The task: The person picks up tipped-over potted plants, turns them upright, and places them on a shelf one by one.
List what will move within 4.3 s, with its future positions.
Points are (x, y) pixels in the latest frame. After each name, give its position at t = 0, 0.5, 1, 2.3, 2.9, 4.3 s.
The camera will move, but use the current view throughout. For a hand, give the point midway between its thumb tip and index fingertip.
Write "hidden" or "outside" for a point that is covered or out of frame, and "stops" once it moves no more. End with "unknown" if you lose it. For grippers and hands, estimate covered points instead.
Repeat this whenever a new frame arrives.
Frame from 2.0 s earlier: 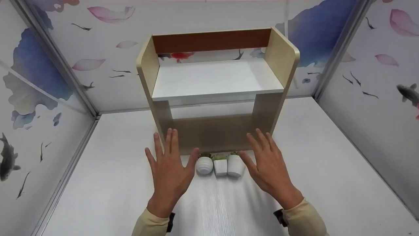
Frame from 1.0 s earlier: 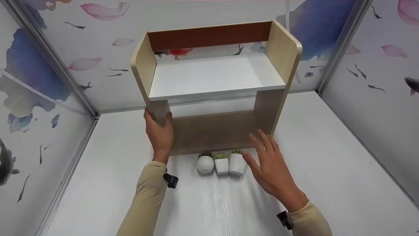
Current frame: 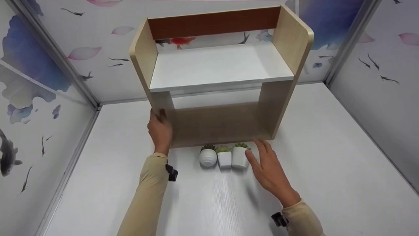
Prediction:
green succulent in tapered round white pot: (240, 156) (240, 156) (241, 156) (243, 155) (246, 155) (247, 161)
right hand: (252, 146) (251, 149) (250, 151) (249, 152) (252, 153) (255, 159)

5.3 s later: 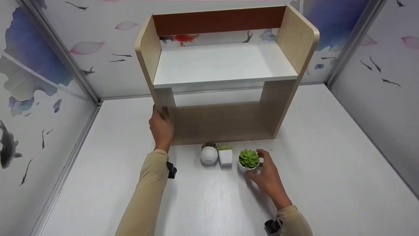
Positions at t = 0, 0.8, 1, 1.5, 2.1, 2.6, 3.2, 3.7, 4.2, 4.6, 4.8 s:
green succulent in tapered round white pot: (249, 161) (249, 159) (250, 157) (253, 148) (267, 134) (286, 98) (289, 37) (271, 41) (267, 53) (265, 55) (265, 56)
right hand: (254, 162) (252, 160) (252, 158) (255, 150) (268, 133) (287, 98) (289, 36) (271, 40) (268, 52) stops

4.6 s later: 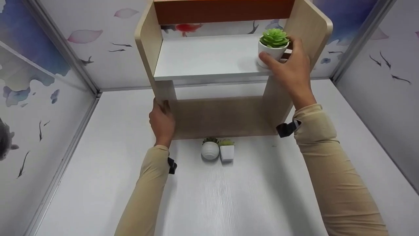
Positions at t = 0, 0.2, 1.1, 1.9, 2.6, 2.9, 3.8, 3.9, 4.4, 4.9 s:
right hand: (274, 47) (274, 47) (289, 42) (283, 83) (241, 123) (233, 132) (230, 146) (231, 147) stops

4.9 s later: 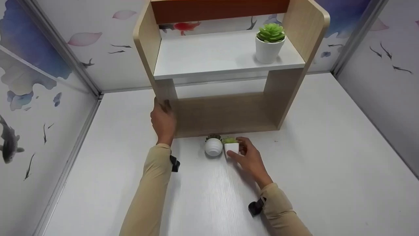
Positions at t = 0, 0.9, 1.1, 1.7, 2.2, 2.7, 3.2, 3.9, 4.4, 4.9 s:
yellow-green succulent in square white pot: (231, 147) (235, 151) (235, 153) (237, 158) (237, 159) (237, 160) (236, 161) (239, 142) (241, 108) (241, 56)
right hand: (235, 146) (238, 151) (238, 155) (239, 158) (239, 160) (238, 160) (237, 162) (241, 145) (245, 108) (245, 57)

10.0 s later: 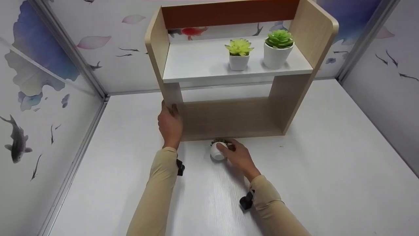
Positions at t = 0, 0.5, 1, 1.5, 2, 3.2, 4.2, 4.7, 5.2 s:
dark green succulent in ribbed spherical white pot: (219, 149) (220, 150) (220, 152) (220, 155) (219, 159) (219, 160) (219, 161) (220, 148) (213, 122)
right hand: (224, 142) (226, 143) (225, 146) (224, 155) (226, 163) (219, 153) (219, 161) (218, 150) (213, 124)

